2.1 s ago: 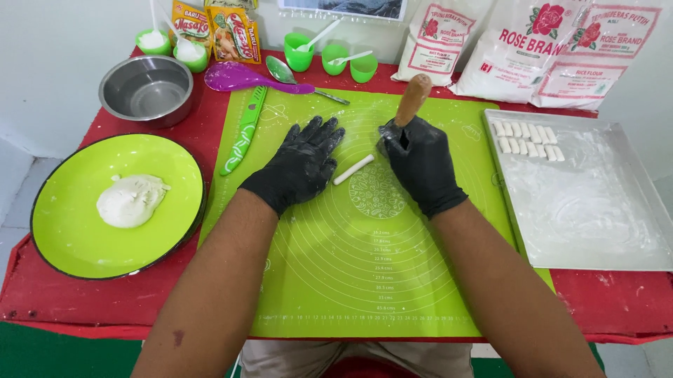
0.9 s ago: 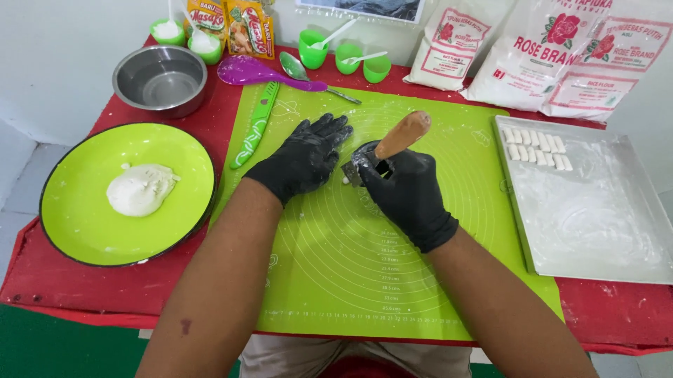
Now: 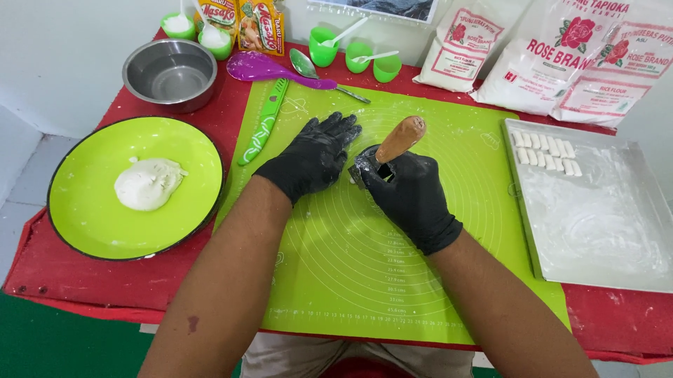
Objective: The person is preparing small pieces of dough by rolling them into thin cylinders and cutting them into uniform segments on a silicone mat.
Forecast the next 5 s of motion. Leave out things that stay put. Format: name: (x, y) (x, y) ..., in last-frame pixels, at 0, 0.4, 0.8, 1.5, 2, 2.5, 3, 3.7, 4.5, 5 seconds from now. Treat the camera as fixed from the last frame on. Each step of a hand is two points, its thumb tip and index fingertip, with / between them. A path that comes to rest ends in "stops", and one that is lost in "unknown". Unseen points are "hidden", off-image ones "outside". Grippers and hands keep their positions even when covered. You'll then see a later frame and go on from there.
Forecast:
metal scraper with wooden handle: (381, 156) (369, 158) (365, 162) (471, 125) (455, 152) (452, 157) (444, 150) stops
tiny white dough scrap: hidden hidden (351, 187) (374, 200) (374, 200) (374, 200) (374, 200) (377, 197) (382, 192) hidden
right hand: (364, 164)/(373, 167) (357, 165)/(367, 170) (358, 171)/(371, 174) (452, 140)/(462, 134) (451, 168)/(457, 158) (448, 165)/(457, 154) (413, 149)/(406, 153) (371, 212)/(366, 203) (376, 187)/(371, 178) (289, 284)/(276, 264)

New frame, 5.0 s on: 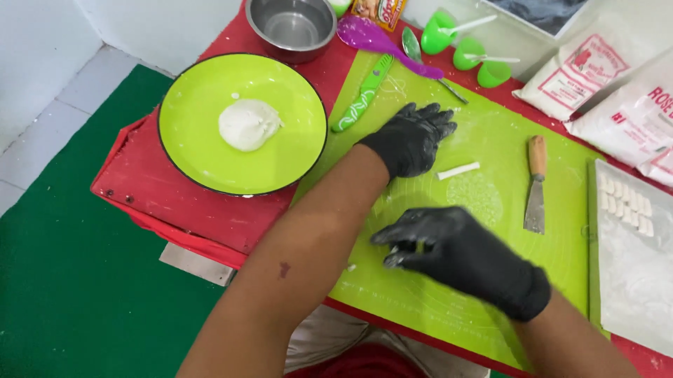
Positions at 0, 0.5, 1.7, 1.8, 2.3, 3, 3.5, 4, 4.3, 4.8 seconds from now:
metal scraper with wooden handle: (536, 184) (536, 184) (536, 184) (536, 184) (544, 175) (564, 145) (549, 151) (537, 151) (534, 151) (529, 151)
right hand: (384, 262)/(374, 239) (352, 270)/(346, 268) (521, 124)/(523, 102) (545, 153)/(550, 133) (542, 180)/(552, 164) (543, 151)/(580, 136) (530, 151)/(568, 137) (523, 153)/(551, 140) (517, 155)/(545, 138) (515, 153)/(542, 137)

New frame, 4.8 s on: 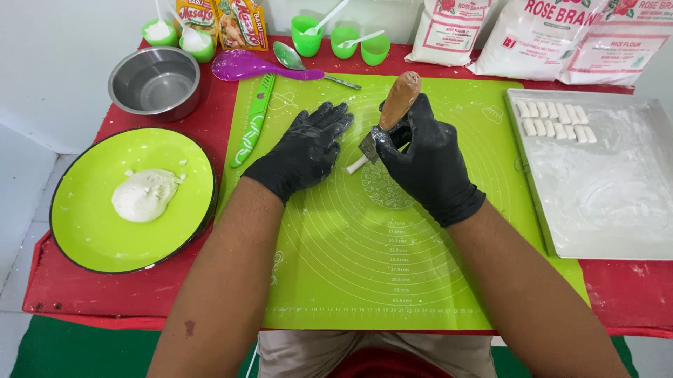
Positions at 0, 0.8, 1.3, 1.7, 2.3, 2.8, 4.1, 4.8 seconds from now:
metal scraper with wooden handle: (386, 124) (371, 125) (370, 124) (376, 122) (436, 95) (419, 105) (431, 108) (431, 109)
right hand: (383, 128)/(396, 105) (368, 135)/(371, 109) (370, 131)/(374, 104) (367, 130)/(371, 101) (414, 110)/(422, 95) (405, 117)/(412, 102) (416, 114)/(422, 118) (421, 113)/(426, 114)

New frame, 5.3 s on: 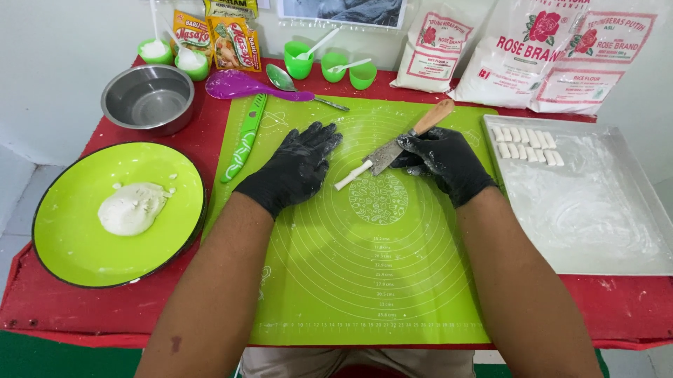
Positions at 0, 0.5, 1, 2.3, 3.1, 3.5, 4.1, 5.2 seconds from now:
metal scraper with wooden handle: (410, 136) (404, 140) (399, 142) (400, 136) (393, 107) (407, 129) (587, 150) (563, 205)
short white dough cylinder: (362, 168) (361, 167) (360, 165) (364, 152) (340, 102) (354, 109) (564, 123) (554, 185)
left hand: (327, 164)/(339, 140) (327, 165)/(340, 140) (327, 165)/(340, 140) (328, 162)/(341, 133) (359, 121)/(349, 90) (359, 123)/(357, 99) (344, 126)/(352, 103) (343, 161)/(344, 126)
right hand: (398, 140)/(404, 142) (390, 142)/(395, 144) (390, 141)/(394, 147) (395, 149)/(398, 139) (423, 106)/(405, 104) (410, 150)/(409, 119) (579, 166)/(586, 141) (567, 218)/(571, 193)

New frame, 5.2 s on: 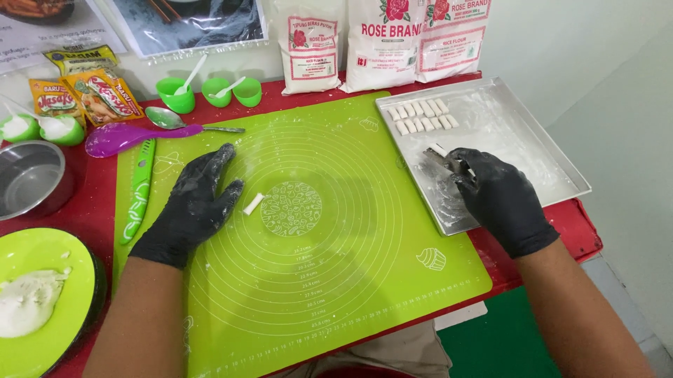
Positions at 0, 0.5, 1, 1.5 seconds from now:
metal scraper with wooden handle: (452, 166) (445, 166) (437, 164) (433, 162)
short white dough cylinder: (439, 150) (433, 151) (427, 149) (425, 146)
right hand: (458, 177)/(455, 153) (452, 176)/(449, 154) (445, 177)/(443, 156) (446, 173)/(436, 152)

